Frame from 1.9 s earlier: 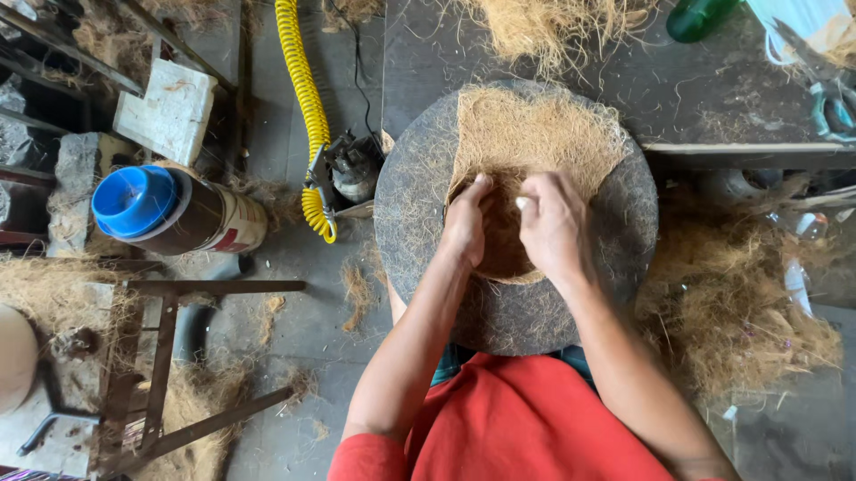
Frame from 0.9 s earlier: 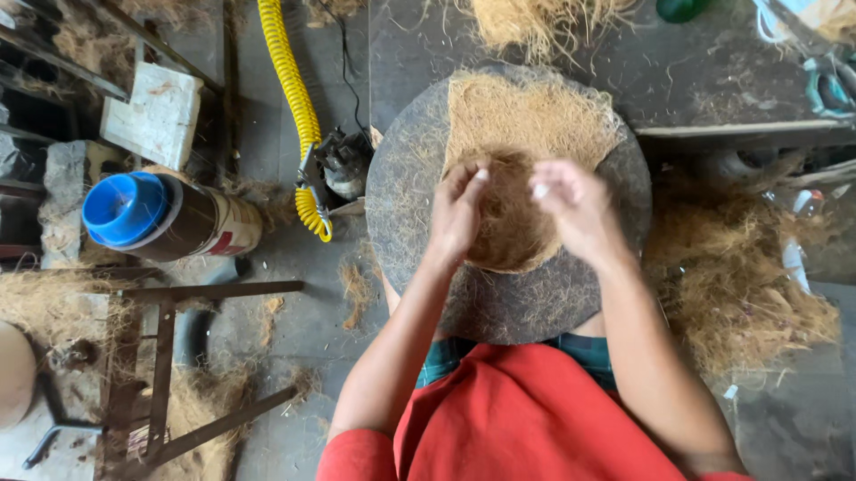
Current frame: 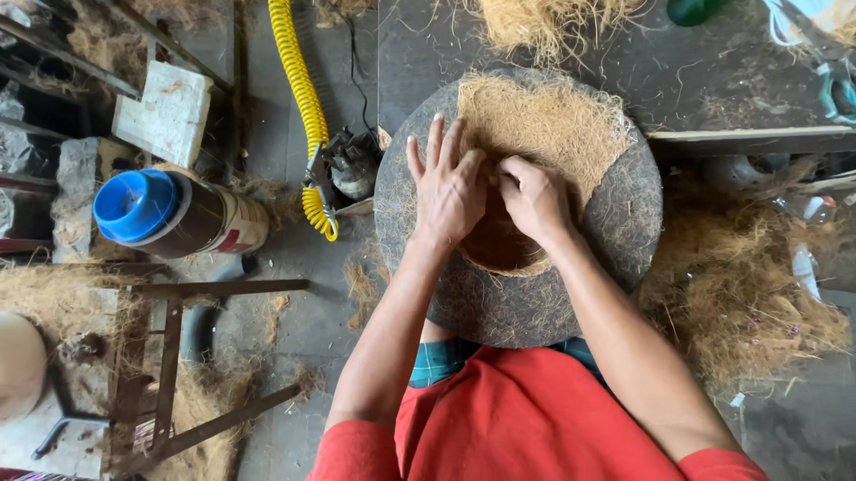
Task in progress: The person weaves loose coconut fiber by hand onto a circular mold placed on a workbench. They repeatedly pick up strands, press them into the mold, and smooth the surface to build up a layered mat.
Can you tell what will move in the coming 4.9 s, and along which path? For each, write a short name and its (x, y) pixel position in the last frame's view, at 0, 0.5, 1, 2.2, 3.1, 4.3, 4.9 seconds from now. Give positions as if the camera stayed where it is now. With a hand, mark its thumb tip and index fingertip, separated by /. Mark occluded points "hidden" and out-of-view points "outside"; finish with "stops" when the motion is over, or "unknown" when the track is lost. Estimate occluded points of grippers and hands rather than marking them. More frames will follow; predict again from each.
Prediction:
tuft of coconut fiber: (490, 174) (492, 176) (508, 208) (499, 178) (500, 184) (491, 189) hidden
left hand: (471, 181)/(483, 162) (472, 185)/(474, 173) (504, 209)/(505, 196) (480, 189)/(489, 151) (476, 195)/(474, 155) (505, 198)/(489, 187) (473, 74)/(480, 31)
right hand: (502, 181)/(497, 173) (508, 175)/(509, 175) (530, 201)/(516, 198) (508, 186)/(503, 183) (520, 176)/(515, 170) (513, 198)/(503, 185) (508, 37)/outside

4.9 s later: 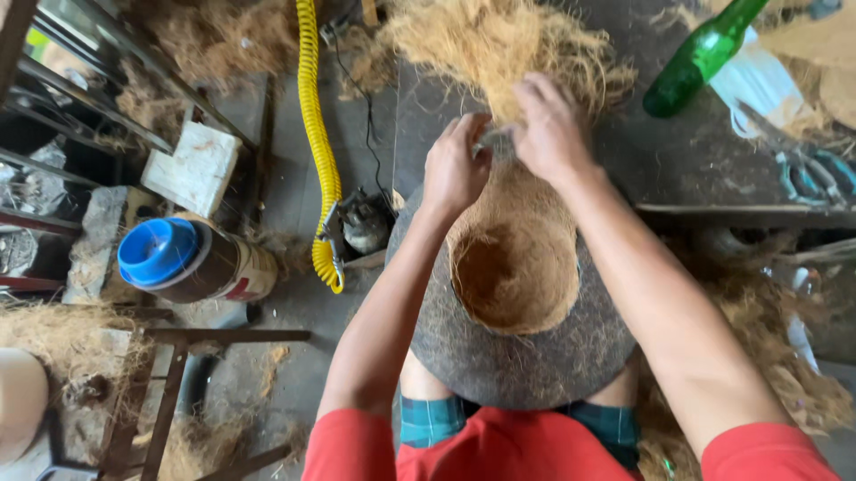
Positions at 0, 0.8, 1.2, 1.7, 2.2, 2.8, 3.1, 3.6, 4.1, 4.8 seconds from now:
tuft of coconut fiber: hidden (541, 103) (535, 105) (548, 102) (552, 119) (552, 162) (528, 201) (523, 224) (528, 231) (521, 217)
left hand: (482, 153)/(488, 120) (492, 103)/(526, 81) (498, 100)/(533, 74) (520, 97)/(539, 80) (519, 76)/(527, 68) (529, 147)/(537, 117) (539, 205)/(527, 210) (523, 235)/(513, 232) (516, 238)/(512, 236) (504, 218)/(500, 221)
right hand: (512, 124)/(508, 89) (546, 110)/(542, 128) (552, 119)/(543, 118) (560, 121)/(557, 129) (579, 153)/(579, 155) (592, 174)/(582, 178) (543, 217)/(543, 216) (530, 237)/(533, 249) (553, 232)/(551, 243) (544, 229)/(545, 223)

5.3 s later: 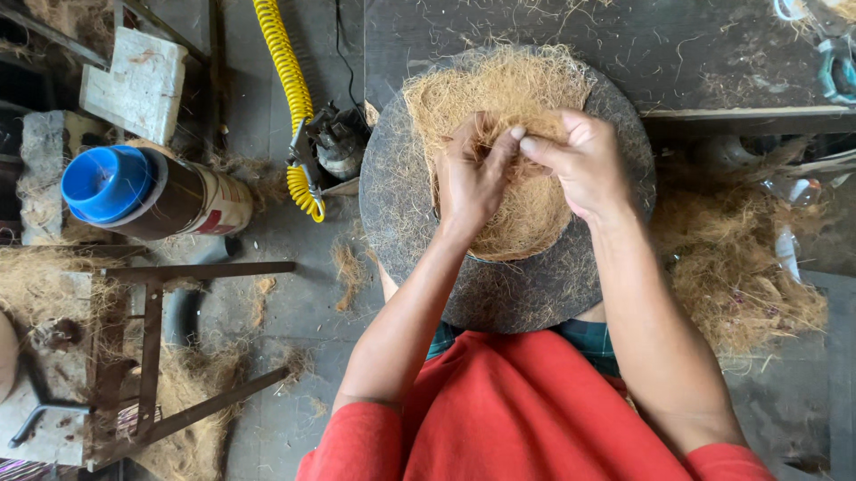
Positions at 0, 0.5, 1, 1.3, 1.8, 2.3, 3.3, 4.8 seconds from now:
tuft of coconut fiber: (515, 126) (525, 121) (517, 116) (522, 124) (529, 121) (522, 118) (534, 131) (524, 177)
left hand: (521, 125)/(516, 129) (506, 113)/(497, 122) (482, 111)/(484, 117) (512, 124)/(508, 136) (526, 143)/(508, 113) (514, 123)/(436, 71) (515, 182)/(494, 130) (491, 180)/(505, 198)
right hand: (525, 135)/(527, 119) (529, 136)/(535, 116) (544, 131)/(551, 110) (529, 134)/(532, 107) (530, 134)/(546, 114) (542, 137)/(553, 126) (552, 137)/(567, 111) (543, 171)/(537, 153)

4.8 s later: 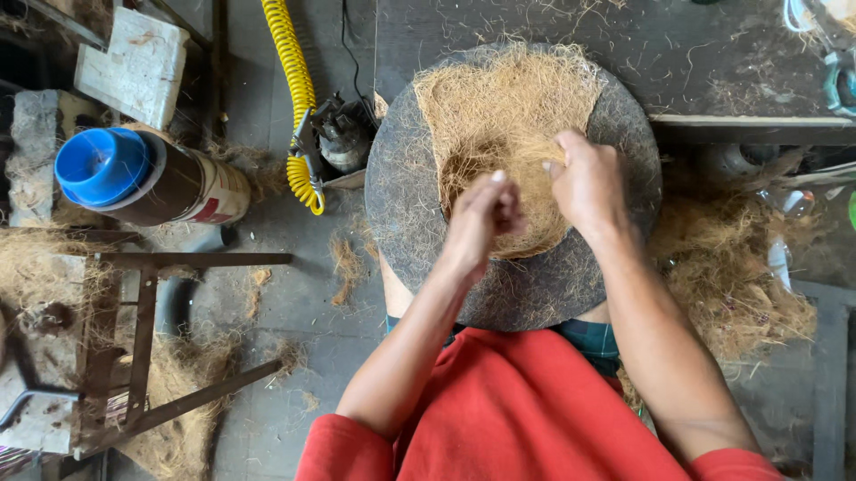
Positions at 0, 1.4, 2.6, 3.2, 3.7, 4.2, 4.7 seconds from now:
tuft of coconut fiber: (532, 174) (662, 105) (527, 169) (516, 176) (520, 169) stops
left hand: (500, 175)/(513, 194) (512, 148)/(541, 147) (515, 175)/(500, 165) (512, 200)/(500, 135) (526, 189)/(505, 139) (517, 187)/(509, 140) (510, 186)/(491, 135)
right hand: (552, 169)/(546, 151) (649, 115)/(670, 89) (550, 174)/(544, 159) (520, 189)/(518, 173) (529, 177)/(529, 160) (529, 176)/(533, 160) (526, 185)/(533, 168)

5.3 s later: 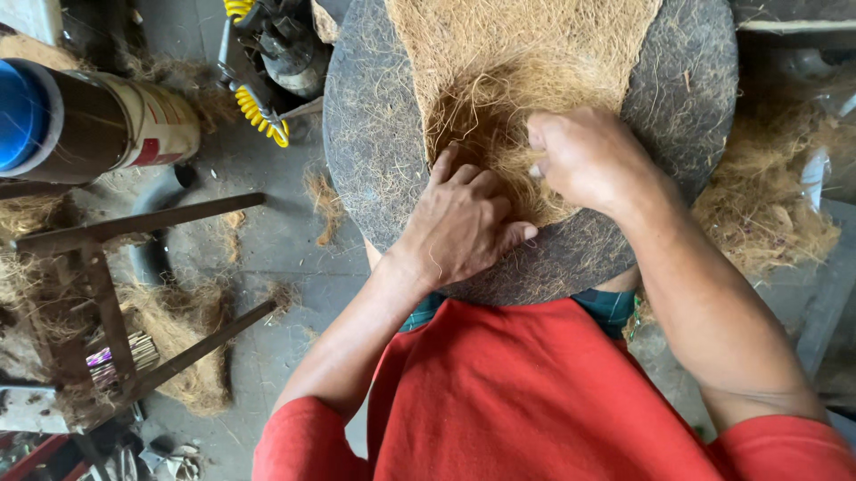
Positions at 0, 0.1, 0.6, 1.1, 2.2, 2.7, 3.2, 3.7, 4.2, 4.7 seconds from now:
tuft of coconut fiber: (519, 147) (520, 146) (522, 137) (523, 153) (539, 171) (519, 182) (509, 188) hidden hidden hidden
left hand: (539, 228)/(501, 220) (535, 225)/(500, 221) (554, 186)/(529, 166) (512, 169)/(519, 143) (534, 187)/(533, 148) (551, 250)/(531, 169) (528, 282)/(502, 190) outside outside outside
right hand: (556, 170)/(536, 158) (558, 169)/(540, 158) (536, 142)/(526, 114) (551, 156)/(533, 158) (574, 162)/(566, 175) (538, 181)/(517, 157) (499, 250)/(511, 185) outside outside outside

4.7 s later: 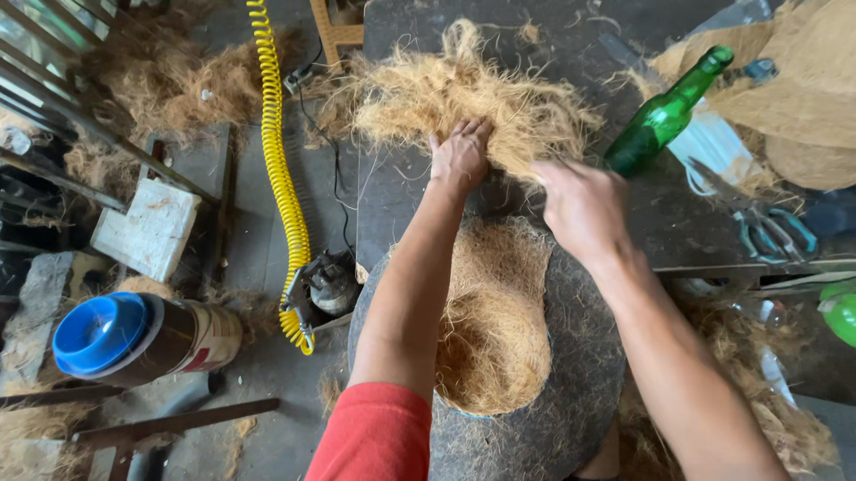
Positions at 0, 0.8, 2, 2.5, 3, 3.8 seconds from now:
tuft of coconut fiber: (524, 163) (500, 290) (496, 335) (494, 359) (491, 352) (475, 342)
left hand: (481, 146)/(491, 125) (504, 303)/(494, 284) (491, 340)/(484, 321) (483, 381)/(483, 357) (533, 405)/(515, 387) (458, 331)/(461, 340)
right hand: (548, 181)/(528, 174) (518, 305)/(520, 292) (513, 336)/(513, 334) (517, 367)/(514, 365) (520, 355)/(510, 334) (487, 344)/(482, 338)

